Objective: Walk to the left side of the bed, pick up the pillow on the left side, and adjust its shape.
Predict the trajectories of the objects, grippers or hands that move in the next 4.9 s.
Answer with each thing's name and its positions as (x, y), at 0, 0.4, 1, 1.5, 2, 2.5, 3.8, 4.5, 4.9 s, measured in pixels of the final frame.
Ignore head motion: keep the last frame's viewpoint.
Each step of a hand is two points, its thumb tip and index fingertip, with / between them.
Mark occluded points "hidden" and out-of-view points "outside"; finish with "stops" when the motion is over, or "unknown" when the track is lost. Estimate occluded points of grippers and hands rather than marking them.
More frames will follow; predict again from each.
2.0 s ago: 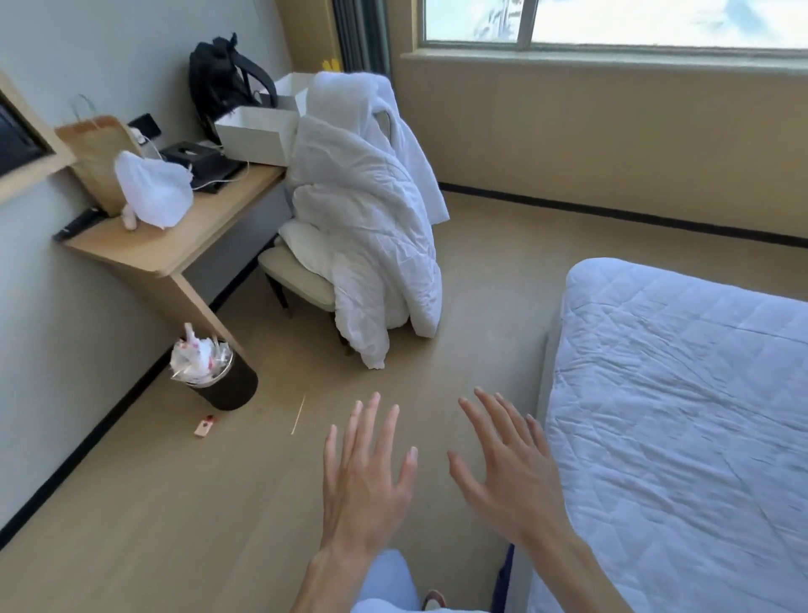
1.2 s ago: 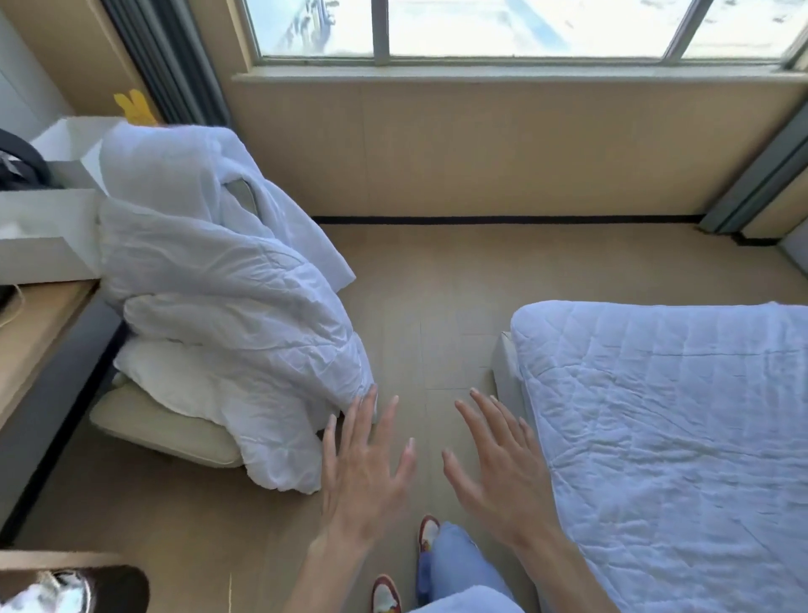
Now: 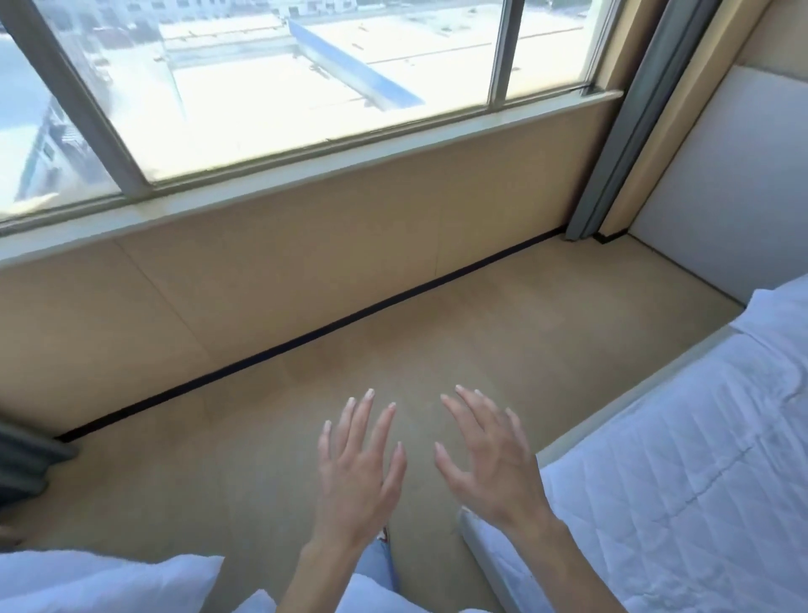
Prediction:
white pillow: (780, 316) (780, 316) (780, 316) (780, 316) (780, 316) (780, 316) (780, 316) (780, 316) outside
left hand: (397, 450)/(390, 411) (431, 310)/(438, 289) (565, 220)/(575, 208) (662, 199)/(675, 190) (763, 159)/(773, 156) outside outside outside outside
right hand: (440, 451)/(446, 403) (471, 316)/(487, 294) (599, 230)/(612, 225) (697, 213)/(714, 211) (794, 176)/outside outside outside outside outside

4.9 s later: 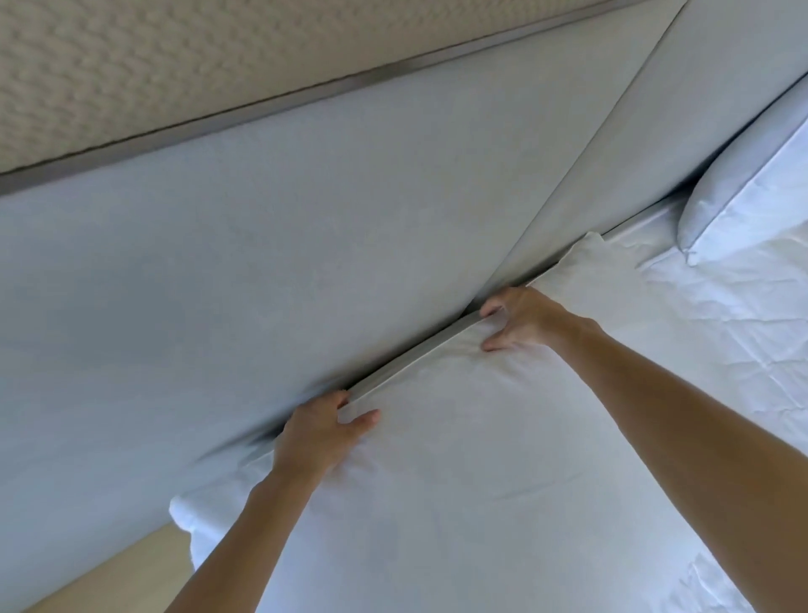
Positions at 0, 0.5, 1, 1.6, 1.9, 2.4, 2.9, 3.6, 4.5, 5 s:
white pillow: (473, 468) (481, 469) (508, 488) (512, 482) (466, 382) (452, 398) (481, 373) (583, 408) (372, 505) (445, 405)
left hand: (379, 411)/(350, 396) (359, 433)/(351, 422) (387, 425)/(376, 426) (439, 410)/(427, 452) (363, 326)/(342, 368) (287, 348)/(267, 383) (279, 342)/(250, 363) outside outside/(39, 529) (227, 585)/(222, 542)
right hand: (482, 350)/(480, 317) (497, 340)/(508, 324) (591, 318)/(620, 304) (740, 231)/outside (681, 152)/outside (713, 158)/(751, 161) (674, 165)/(677, 163) (364, 303)/(375, 322) outside outside

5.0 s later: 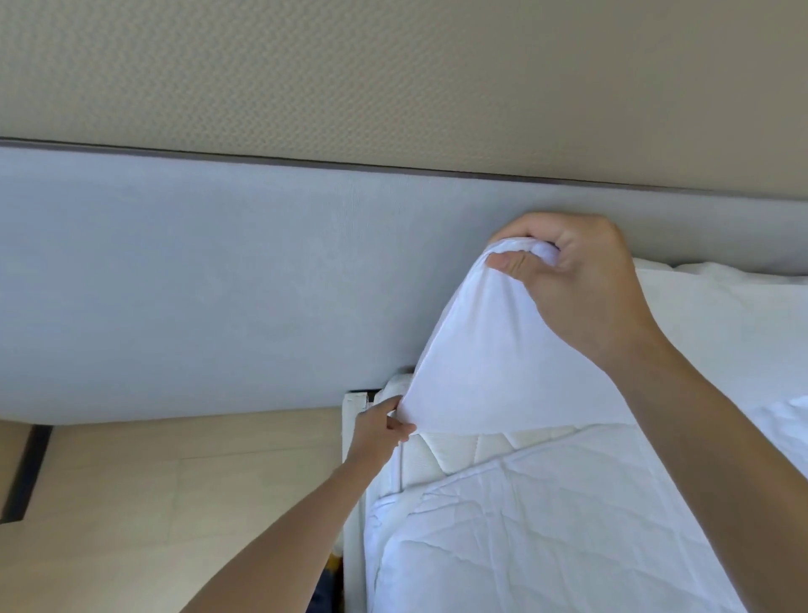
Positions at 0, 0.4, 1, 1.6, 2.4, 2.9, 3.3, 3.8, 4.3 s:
white pillow: (675, 348) (625, 360) (612, 367) (740, 352) (703, 352) (681, 354) (742, 350) (741, 342) (761, 349)
left hand: (411, 431)/(413, 405) (395, 438)/(396, 436) (415, 436)/(384, 392) (502, 243)/(521, 235) (647, 270)/(627, 269) (773, 288)/(781, 270) outside outside outside
right hand: (491, 250)/(487, 257) (499, 240)/(497, 246) (474, 266)/(473, 240) (610, 243)/(607, 255) (691, 285)/(705, 275) outside outside outside outside

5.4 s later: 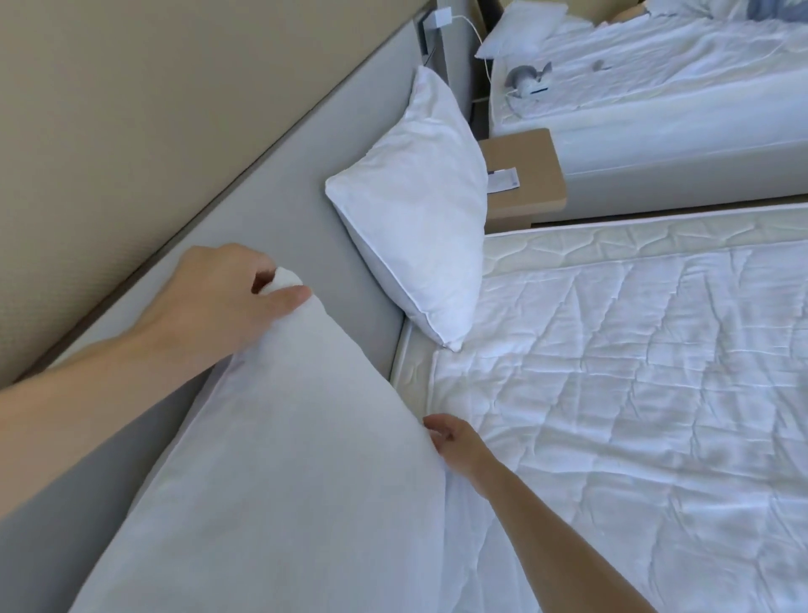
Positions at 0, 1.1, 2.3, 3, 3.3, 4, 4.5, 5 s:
white pillow: (290, 487) (282, 492) (258, 571) outside stops
left hand: (301, 279)/(244, 296) (302, 270)/(284, 270) (288, 352)/(209, 387) (306, 477)/(290, 421) outside/(331, 602) outside (285, 594)/outside (228, 282)/(232, 320)
right hand: (431, 438)/(422, 427) (441, 440)/(441, 433) (456, 437)/(454, 428) (411, 518)/(430, 479) outside/(382, 550) outside outside/(432, 593) (467, 404)/(444, 406)

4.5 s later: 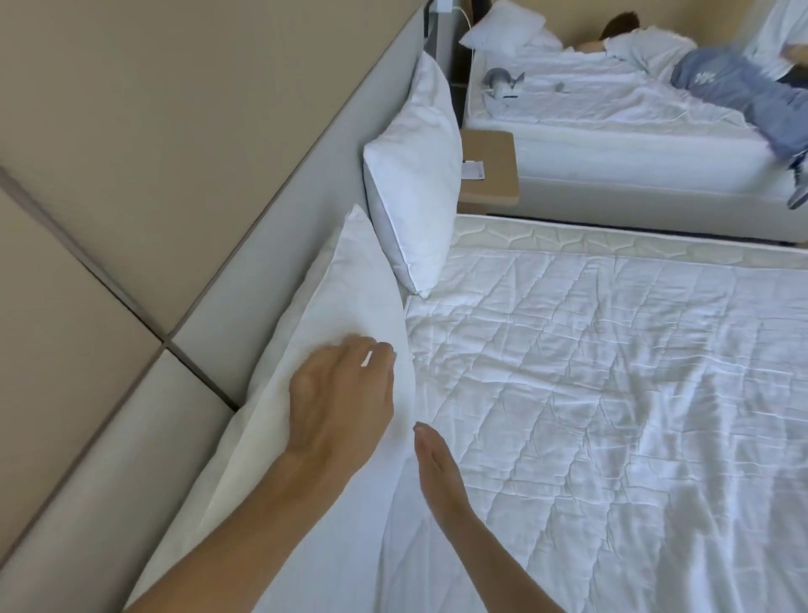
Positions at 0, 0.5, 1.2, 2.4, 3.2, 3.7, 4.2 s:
white pillow: (417, 177) (417, 177) (417, 177) (419, 181) (412, 202) (411, 213) (410, 212)
left hand: (383, 368)/(381, 378) (360, 208)/(351, 231) (382, 159)/(359, 182) (372, 150)/(359, 165) (344, 172)/(341, 191) (341, 200)/(330, 219) (334, 206)/(326, 210)
right hand: (419, 435)/(415, 423) (455, 313)/(439, 314) (444, 290)/(438, 291) (426, 295)/(437, 304) (421, 338)/(433, 342) (416, 347)/(431, 353) (417, 346)/(435, 355)

